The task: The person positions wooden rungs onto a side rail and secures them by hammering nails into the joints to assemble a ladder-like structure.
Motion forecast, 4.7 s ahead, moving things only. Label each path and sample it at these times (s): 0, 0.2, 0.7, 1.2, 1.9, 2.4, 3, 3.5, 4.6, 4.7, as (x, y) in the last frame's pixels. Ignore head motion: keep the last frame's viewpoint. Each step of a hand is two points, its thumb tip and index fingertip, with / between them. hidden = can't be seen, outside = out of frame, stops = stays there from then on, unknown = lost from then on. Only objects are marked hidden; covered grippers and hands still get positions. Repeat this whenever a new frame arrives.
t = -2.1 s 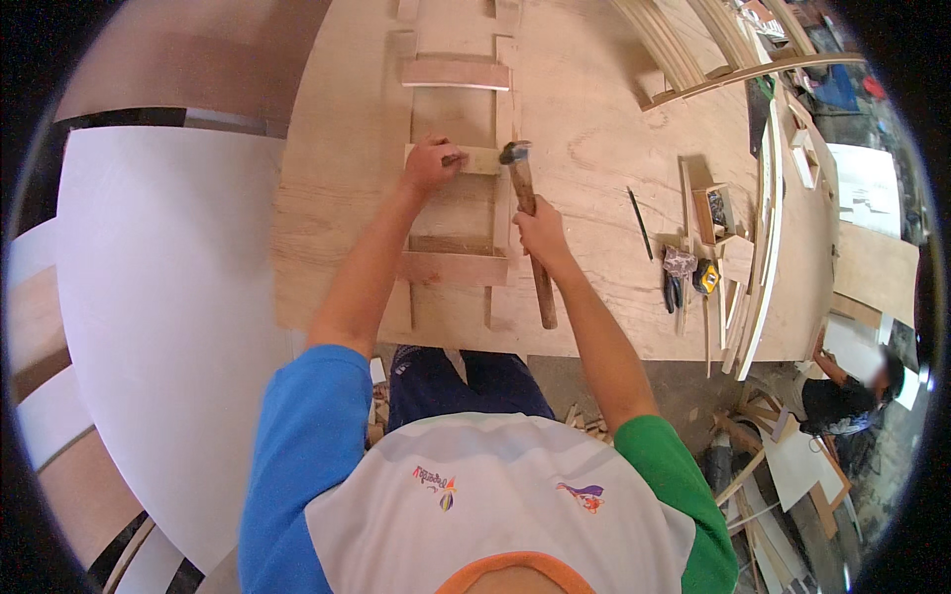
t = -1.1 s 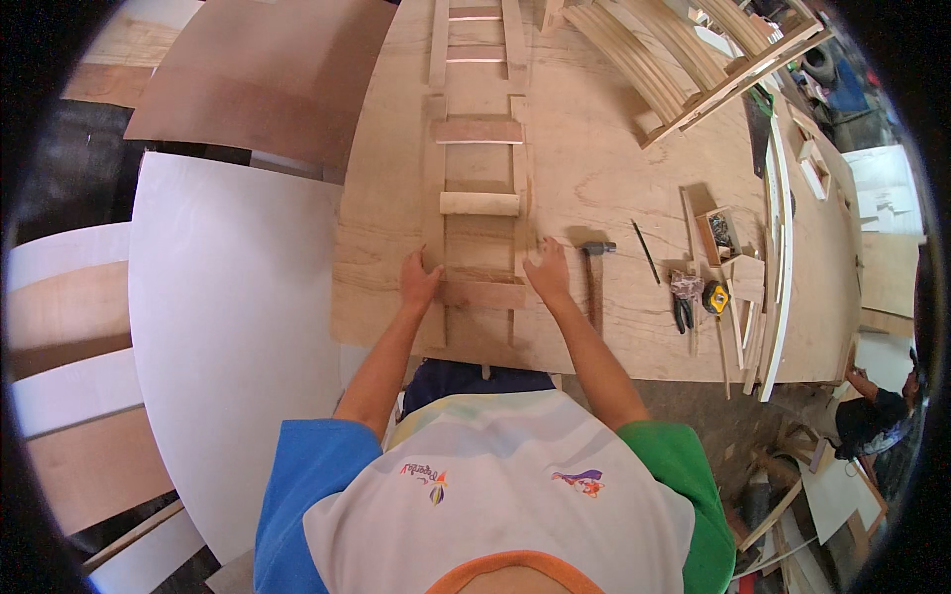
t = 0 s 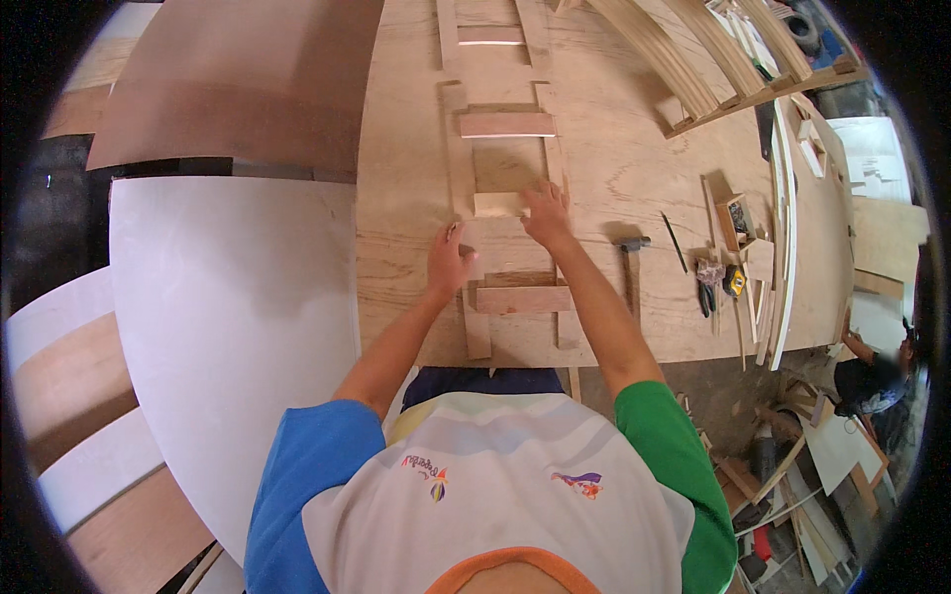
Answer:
left hand: (474, 256)/(462, 223) (470, 238)/(458, 206) (473, 236)/(464, 204) (473, 236)/(471, 201) (472, 235)/(476, 203) (477, 236)/(475, 202) (481, 230)/(473, 203) (480, 224)/(468, 194) (701, 292)/(693, 287) (706, 281)/(700, 276)
right hand: (524, 219)/(524, 193) (510, 220)/(508, 192) (503, 219)/(500, 192) (504, 221)/(498, 191) (502, 221)/(498, 193) (501, 220)/(496, 192) (549, 217)/(565, 196) (592, 274)/(607, 254) (701, 320)/(703, 311) (710, 303)/(712, 296)

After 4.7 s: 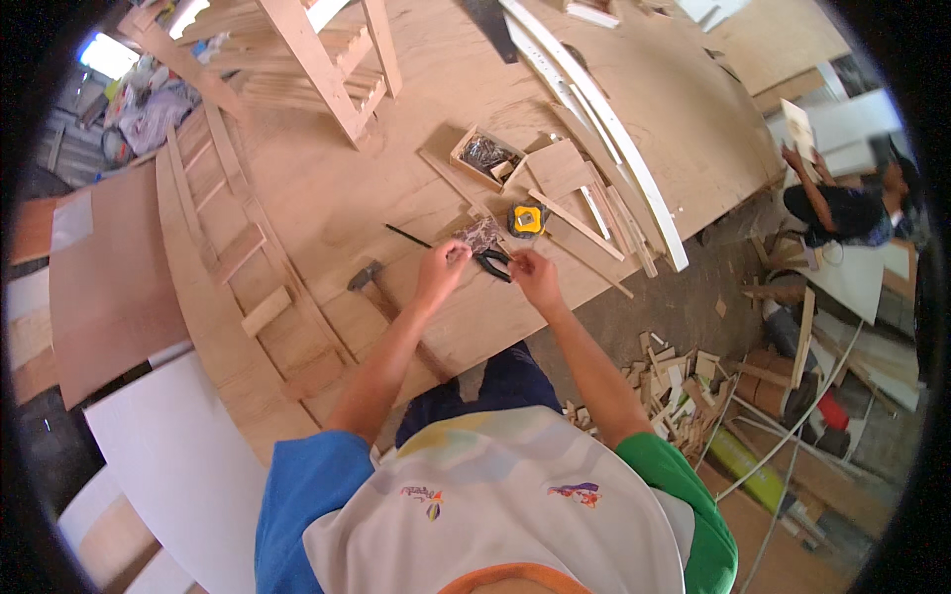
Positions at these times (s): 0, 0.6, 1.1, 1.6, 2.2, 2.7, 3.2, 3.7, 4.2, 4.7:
small metal nail: hidden hidden hidden hidden (496, 151) (473, 177) (348, 361) (310, 414) (281, 386) (295, 314)
left hand: (469, 253)/(466, 250) (486, 176)/(486, 170) (485, 182)/(485, 175) (473, 199)/(472, 190) (485, 185)/(483, 178) (466, 175)/(467, 170) (342, 360)/(347, 355) (303, 415)/(309, 409) (279, 388)/(284, 383) (280, 343)/(268, 334)
right hand: (511, 266)/(512, 256) (500, 170)/(499, 169) (495, 172)/(496, 174) (496, 169)/(497, 171) (496, 159)/(496, 155) (477, 171)/(483, 167) (351, 363)/(346, 359) (310, 412)/(309, 407) (279, 384)/(280, 384) (296, 317)/(296, 311)

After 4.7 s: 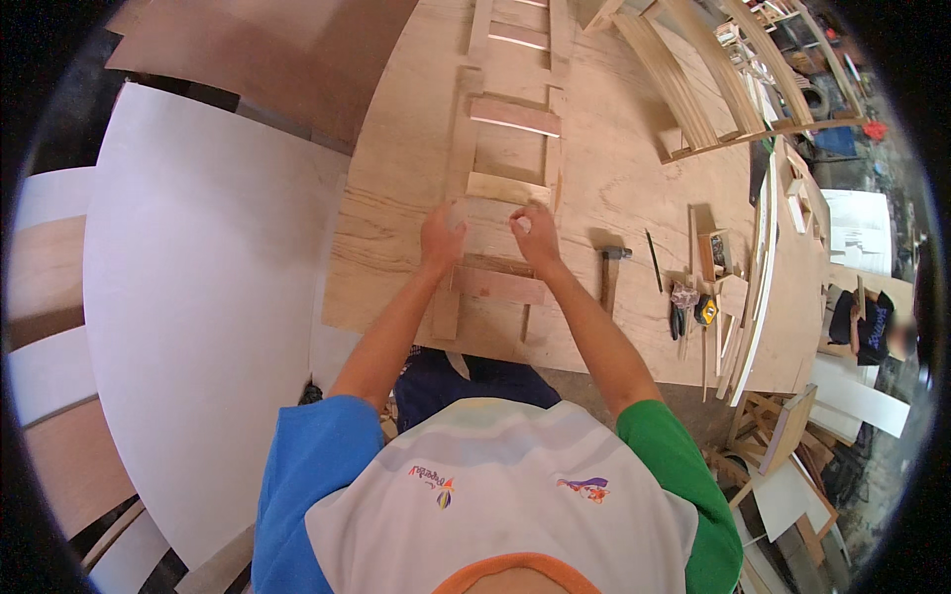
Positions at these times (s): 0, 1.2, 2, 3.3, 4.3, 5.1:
small metal nail: (514, 217) (521, 223) (524, 218) (475, 178) stops
left hand: (464, 224)/(454, 205) (468, 214)/(461, 185) (468, 203)/(465, 186) (470, 204)/(467, 187) (471, 203)/(468, 187) (467, 190)/(459, 180)
right hand: (513, 220)/(516, 215) (520, 225)/(523, 223) (522, 219)/(525, 214) (477, 179)/(478, 176) stops

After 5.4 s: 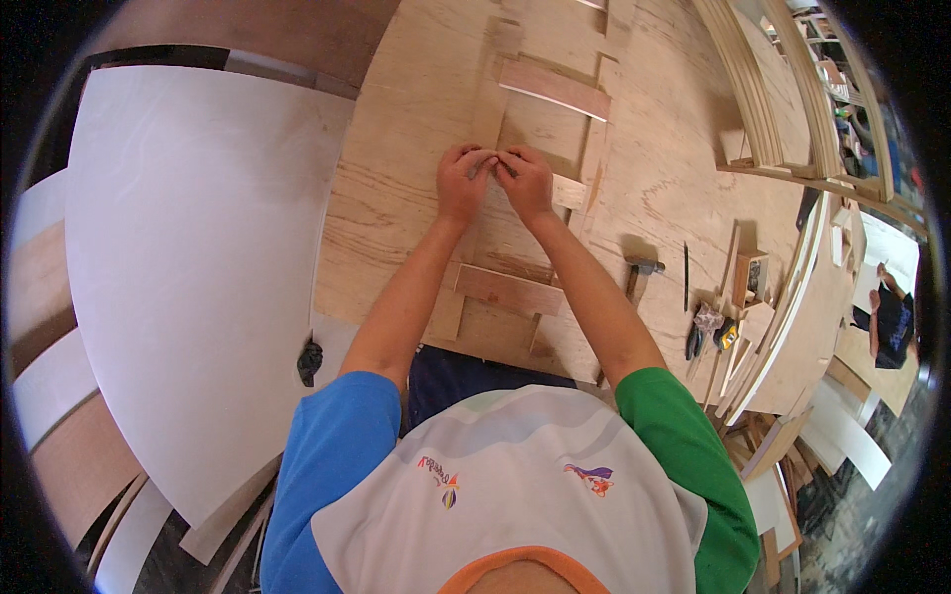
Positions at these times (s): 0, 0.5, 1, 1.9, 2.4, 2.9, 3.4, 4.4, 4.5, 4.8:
hammer with wooden handle: (636, 293) (636, 293) (636, 293) (629, 304) (631, 303) (594, 256) (538, 210) (530, 215) stops
right hand: (496, 165)/(499, 155) (499, 167)/(501, 156) (615, 265)/(618, 258) (618, 308)/(640, 298) (620, 307)/(640, 297) (579, 259)/(589, 241) (529, 210)/(537, 188) stops

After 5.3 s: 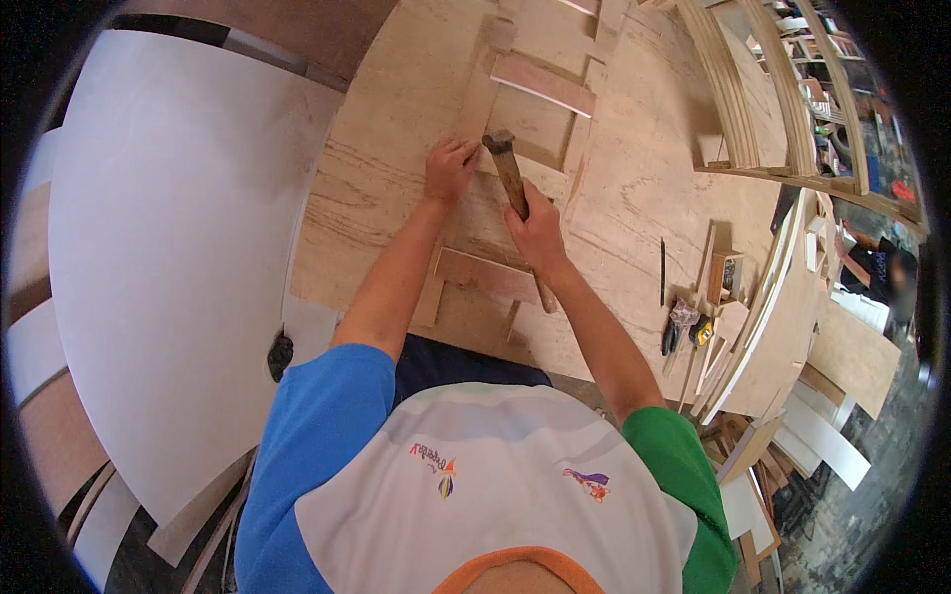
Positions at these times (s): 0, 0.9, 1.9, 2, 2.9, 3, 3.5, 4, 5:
hammer with wooden handle: (517, 199) (517, 205) (513, 201) (515, 202) (523, 201) (522, 201) (579, 188) (586, 196) (583, 197)
right hand: (508, 203)/(514, 182) (507, 205)/(517, 186) (505, 203)/(521, 173) (507, 205)/(522, 175) (514, 202)/(526, 176) (513, 202)/(525, 176) (567, 181)/(588, 171) (578, 188)/(585, 175) (575, 189)/(582, 177)

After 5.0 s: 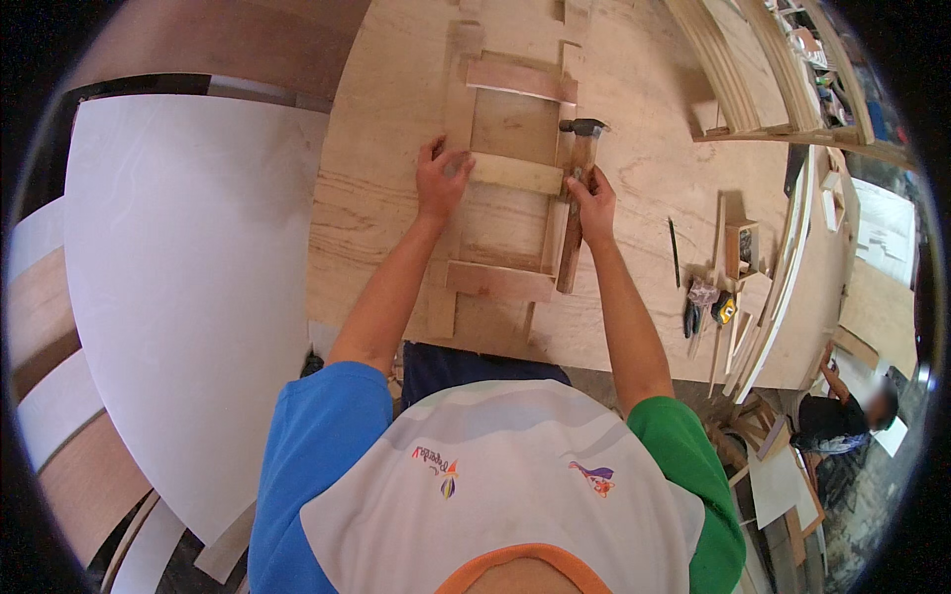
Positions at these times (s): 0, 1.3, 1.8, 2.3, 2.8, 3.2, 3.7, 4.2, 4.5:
hammer with wooden handle: (578, 187) (591, 195) (645, 225) stops
right hand: (571, 179)/(577, 165) (584, 183)/(600, 171) (636, 215)/(650, 214) (532, 188)/(549, 159) (525, 196)/(538, 163) stops

